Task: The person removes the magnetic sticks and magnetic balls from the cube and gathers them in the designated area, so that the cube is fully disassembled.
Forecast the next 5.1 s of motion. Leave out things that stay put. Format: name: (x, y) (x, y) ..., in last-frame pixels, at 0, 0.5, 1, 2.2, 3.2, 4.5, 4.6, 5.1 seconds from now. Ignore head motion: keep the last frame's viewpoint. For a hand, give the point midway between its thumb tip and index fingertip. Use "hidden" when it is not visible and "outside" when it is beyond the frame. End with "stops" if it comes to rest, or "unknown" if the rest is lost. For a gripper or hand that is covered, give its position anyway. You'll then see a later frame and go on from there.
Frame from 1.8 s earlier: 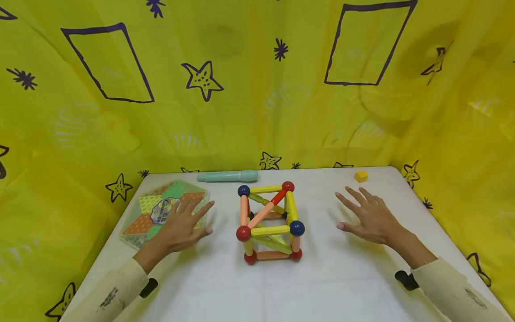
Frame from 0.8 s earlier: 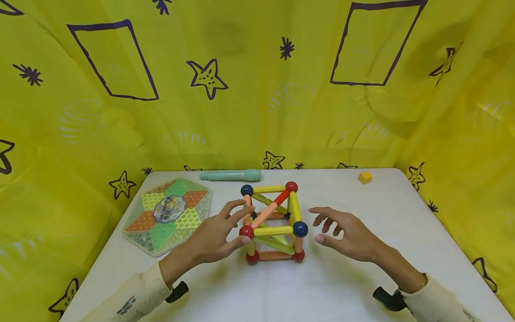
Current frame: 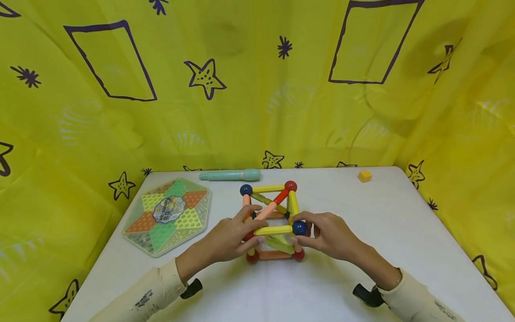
blue magnetic ball: (299, 228) (300, 229) (301, 230) (304, 226) (308, 226) (314, 192) (314, 192) (313, 198)
right hand: (296, 233) (296, 232) (296, 231) (303, 225) (308, 228) (315, 193) (315, 194) (315, 200)

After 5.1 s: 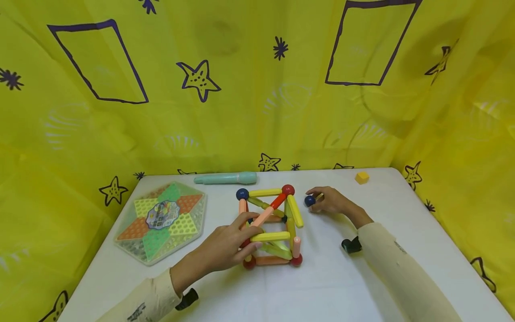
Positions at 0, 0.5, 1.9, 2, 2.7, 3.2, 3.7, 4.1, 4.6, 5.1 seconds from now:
long pink magnetic stick: (296, 248) (296, 248) (297, 249) (298, 249) (307, 243) (319, 237) (323, 243) (324, 249) (319, 257) (316, 271)
right hand: (312, 202) (312, 203) (300, 261) (300, 261) (306, 254) (322, 232) (323, 240) (323, 244) (318, 253) (313, 267)

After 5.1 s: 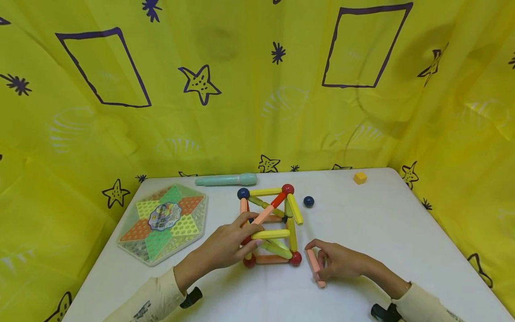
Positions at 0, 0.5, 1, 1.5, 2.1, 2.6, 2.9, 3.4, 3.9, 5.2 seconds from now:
long yellow magnetic stick: (295, 209) (295, 209) (295, 209) (295, 209) (299, 205) (299, 202) (297, 200) (299, 199) (301, 201) (330, 249)
right hand: (313, 265) (312, 271) (312, 269) (314, 223) (303, 207) (298, 202) (297, 200) (301, 200) (302, 200) (329, 251)

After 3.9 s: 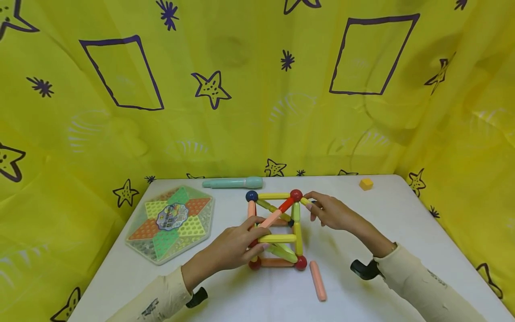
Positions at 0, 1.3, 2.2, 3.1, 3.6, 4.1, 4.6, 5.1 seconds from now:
long yellow magnetic stick: (307, 204) (336, 253) (324, 277) stops
left hand: (274, 242) (271, 240) (271, 240) (272, 239) (259, 199) (262, 194) stops
right hand: (308, 204) (335, 255) (327, 277) (291, 241) (282, 241) (269, 239) (260, 244) (256, 241)

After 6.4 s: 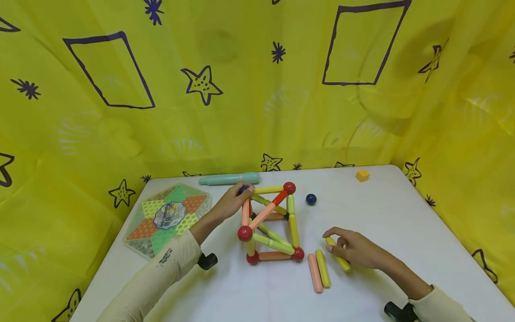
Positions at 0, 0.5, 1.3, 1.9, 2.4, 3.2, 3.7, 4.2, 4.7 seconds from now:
long yellow magnetic stick: (338, 254) (331, 266) (329, 269) stops
right hand: (328, 247) (326, 255) (324, 259) (324, 260) (324, 255) (294, 219) (296, 218) (300, 221) (304, 243)

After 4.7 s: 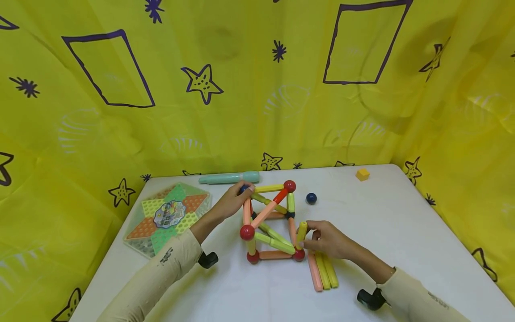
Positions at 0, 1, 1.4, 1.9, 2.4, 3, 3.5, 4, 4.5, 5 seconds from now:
long yellow magnetic stick: (301, 234) (306, 229) (321, 229) (337, 244) (336, 267) stops
short light green magnetic stick: (291, 202) (291, 202) (291, 202) (291, 202) (291, 202) (291, 202) (291, 202) (291, 200) (299, 198) (300, 196)
right hand: (304, 243) (307, 239) (321, 225) (335, 238) (334, 257) (335, 254) (309, 204) (292, 195) (296, 197) (298, 197)

